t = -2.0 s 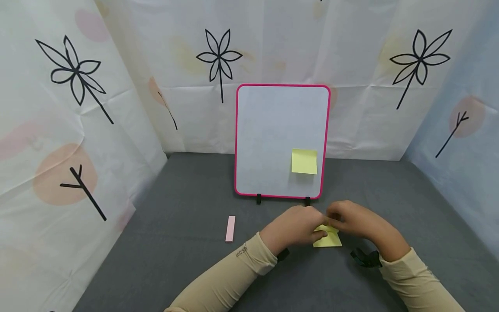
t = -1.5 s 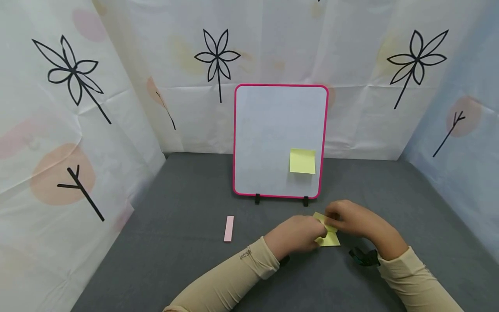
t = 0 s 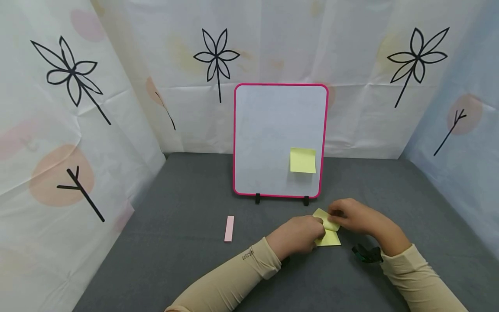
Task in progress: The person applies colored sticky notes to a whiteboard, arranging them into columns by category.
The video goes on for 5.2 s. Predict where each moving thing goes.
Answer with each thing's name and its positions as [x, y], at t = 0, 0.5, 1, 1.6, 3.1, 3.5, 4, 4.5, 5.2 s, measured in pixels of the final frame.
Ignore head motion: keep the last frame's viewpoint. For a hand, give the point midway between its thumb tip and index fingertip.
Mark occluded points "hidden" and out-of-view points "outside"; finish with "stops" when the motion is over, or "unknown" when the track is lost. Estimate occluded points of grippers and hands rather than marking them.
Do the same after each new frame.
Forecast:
yellow square sticky note: [327, 219] [327, 219] [327, 218] [327, 217] [329, 214] [330, 212] [332, 211] [334, 209] [342, 199]
right hand: [328, 223] [329, 223] [329, 222] [330, 220] [338, 217] [340, 215] [344, 214] [347, 212] [350, 204]

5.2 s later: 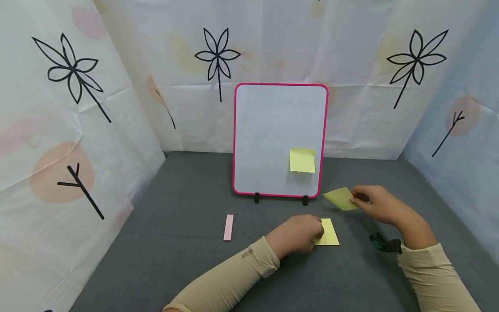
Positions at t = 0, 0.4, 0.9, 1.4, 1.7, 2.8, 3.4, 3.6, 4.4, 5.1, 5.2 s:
yellow square sticky note: [342, 198] [345, 201] [349, 190] [348, 171] [343, 161] [314, 113] [307, 116] [308, 117] [305, 119] [305, 125] [305, 125]
left hand: [312, 242] [311, 241] [313, 242] [313, 236] [307, 229] [276, 180] stops
right hand: [349, 203] [351, 203] [357, 193] [361, 178] [352, 166] [321, 120] [313, 122] [314, 123] [313, 127] [312, 134] [312, 134]

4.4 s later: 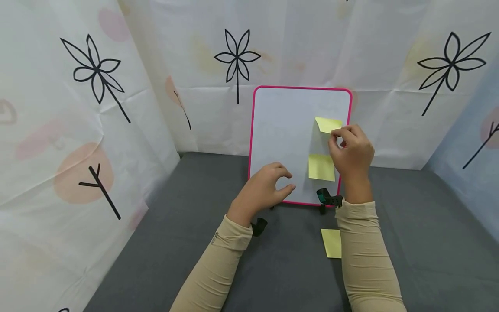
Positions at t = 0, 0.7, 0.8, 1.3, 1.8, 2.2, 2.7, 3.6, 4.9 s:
yellow square sticky note: [328, 125] [327, 130] [327, 131] [327, 134] stops
left hand: [293, 185] [293, 185] [293, 185] [293, 186] [297, 189] [303, 181] [318, 157] [330, 143] [326, 143]
right hand: [335, 133] [334, 140] [334, 140] [331, 145] [324, 142] [318, 141] [320, 140] [319, 138] [319, 135]

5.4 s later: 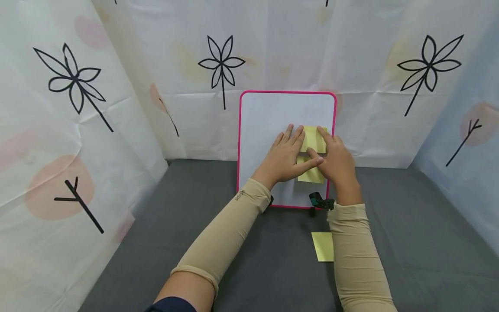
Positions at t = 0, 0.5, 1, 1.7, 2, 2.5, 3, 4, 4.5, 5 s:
right hand: [314, 138] [321, 138] [321, 136] [314, 138] [310, 138] [297, 144] [278, 151] [253, 173] [245, 190] [248, 208]

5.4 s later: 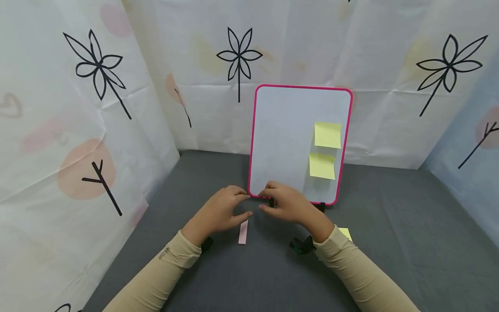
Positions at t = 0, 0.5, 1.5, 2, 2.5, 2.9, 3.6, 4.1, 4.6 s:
left hand: [249, 208] [246, 213] [246, 222] [247, 224] [245, 228] stops
right hand: [258, 206] [254, 214] [249, 222] [248, 225] [248, 227] [247, 226] stops

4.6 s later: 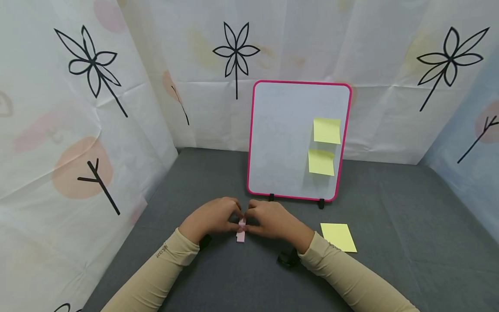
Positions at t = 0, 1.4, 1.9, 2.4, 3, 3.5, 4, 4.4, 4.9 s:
narrow pink sticky note strip: [242, 226] [242, 223] [243, 219] [244, 217] [248, 216] [248, 214] stops
left hand: [241, 227] [239, 222] [240, 223] [239, 223] [240, 227] [240, 234] [240, 238] stops
right hand: [243, 227] [242, 225] [242, 221] [247, 217] [251, 216] [251, 216] [252, 215] stops

